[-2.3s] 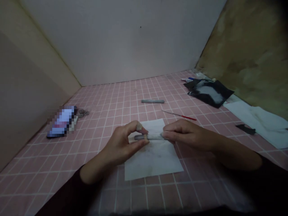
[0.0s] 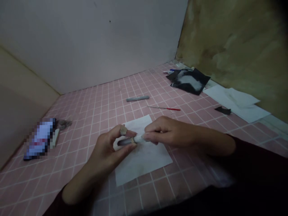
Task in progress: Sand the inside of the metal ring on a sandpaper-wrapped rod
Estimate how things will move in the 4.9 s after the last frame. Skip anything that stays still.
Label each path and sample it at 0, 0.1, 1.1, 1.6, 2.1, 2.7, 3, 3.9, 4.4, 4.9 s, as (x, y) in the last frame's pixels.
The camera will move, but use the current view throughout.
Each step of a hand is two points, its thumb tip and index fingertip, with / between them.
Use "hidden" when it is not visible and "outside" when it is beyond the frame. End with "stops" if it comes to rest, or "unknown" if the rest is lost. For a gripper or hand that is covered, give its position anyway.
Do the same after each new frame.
small metal ring: (134, 140) (137, 143) (137, 144) (132, 139) (136, 143) (138, 147) (137, 147) (133, 139) (134, 141) (137, 143)
sandpaper-wrapped rod: (134, 140) (133, 144) (133, 145) (136, 139) (134, 144) (134, 147) (134, 147) (133, 140) (134, 141) (132, 144)
left hand: (134, 145)/(134, 139) (136, 147)/(136, 140) (136, 147)/(136, 141) (134, 145)/(133, 138) (135, 146)/(134, 140) (140, 150)/(138, 144) (139, 150)/(136, 146) (133, 145)/(133, 137) stops
right hand: (144, 140)/(158, 146) (143, 141)/(157, 147) (144, 142)/(158, 147) (145, 139)/(159, 144) (144, 141)/(159, 145) (145, 148)/(155, 152) (145, 147)/(157, 150) (143, 138)/(157, 145) stops

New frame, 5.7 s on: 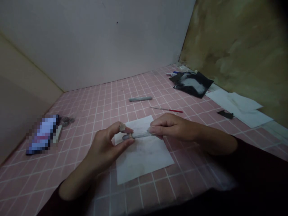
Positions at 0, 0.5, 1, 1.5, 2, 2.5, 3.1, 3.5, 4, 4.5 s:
small metal ring: (131, 136) (139, 142) (133, 137) (136, 140) (139, 141) (137, 140) (140, 143) (134, 139) (140, 143) (132, 137)
sandpaper-wrapped rod: (139, 135) (135, 142) (138, 135) (137, 139) (135, 141) (139, 140) (136, 143) (140, 138) (136, 144) (141, 136)

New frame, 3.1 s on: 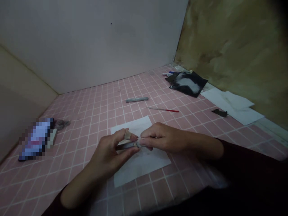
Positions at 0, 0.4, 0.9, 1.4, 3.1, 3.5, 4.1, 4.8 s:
small metal ring: (136, 144) (130, 141) (136, 144) (128, 139) (130, 142) (130, 139) stops
sandpaper-wrapped rod: (132, 145) (136, 139) (132, 145) (137, 138) (134, 141) (135, 137) stops
left hand: (134, 147)/(134, 140) (133, 146)/(132, 139) (134, 147)/(133, 141) (133, 145)/(132, 138) (131, 147)/(131, 137) (132, 145)/(130, 134) (131, 143)/(129, 133) (132, 144)/(131, 136)

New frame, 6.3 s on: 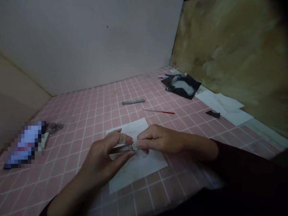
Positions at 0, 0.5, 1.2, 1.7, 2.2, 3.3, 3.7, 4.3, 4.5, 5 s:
small metal ring: (132, 148) (124, 142) (124, 141) (132, 147) (127, 144) (132, 147) (126, 144) (131, 147) (131, 147) (134, 147)
sandpaper-wrapped rod: (127, 148) (131, 140) (129, 140) (128, 147) (130, 143) (128, 148) (131, 143) (127, 147) (127, 147) (130, 148)
left hand: (131, 151)/(130, 144) (128, 148)/(128, 140) (126, 147)/(126, 139) (130, 150)/(130, 144) (128, 149)/(128, 142) (129, 150)/(129, 143) (127, 148)/(127, 141) (129, 151)/(129, 144) (130, 150)/(129, 143) (133, 152)/(133, 144)

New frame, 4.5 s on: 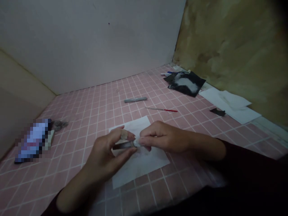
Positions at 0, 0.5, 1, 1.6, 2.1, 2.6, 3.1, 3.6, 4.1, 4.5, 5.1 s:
small metal ring: (133, 144) (136, 145) (136, 149) (129, 144) (135, 147) (127, 140) (135, 146) (132, 143) (135, 147) (127, 142) (135, 146)
sandpaper-wrapped rod: (129, 145) (132, 145) (132, 149) (134, 142) (131, 147) (134, 139) (130, 147) (132, 143) (133, 147) (136, 140) (132, 146)
left hand: (132, 147)/(131, 140) (135, 150)/(135, 142) (137, 152)/(136, 149) (131, 148)/(131, 141) (133, 149)/(134, 143) (131, 145)/(130, 138) (133, 150)/(134, 143) (133, 148)/(132, 141) (134, 151)/(134, 145) (132, 148)/(132, 141) (136, 151)/(136, 145)
right hand: (141, 141)/(153, 149) (141, 145)/(154, 151) (140, 152)/(148, 155) (143, 143)/(157, 151) (142, 144)/(155, 152) (142, 141)/(157, 149) (142, 144)/(156, 152) (142, 142)/(156, 151) (143, 145)/(159, 152) (144, 142)/(159, 150) (142, 146)/(155, 154)

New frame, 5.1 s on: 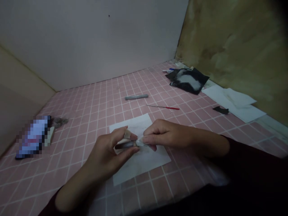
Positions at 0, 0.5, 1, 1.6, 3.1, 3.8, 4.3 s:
small metal ring: (136, 143) (136, 142) (136, 142) (138, 146) (130, 140) stops
sandpaper-wrapped rod: (132, 144) (132, 143) (132, 142) (133, 146) (133, 139) (131, 140) (135, 139)
left hand: (137, 148)/(137, 142) (135, 146)/(134, 143) (135, 146)/(135, 141) (137, 149)/(135, 145) (133, 146)/(131, 140) stops

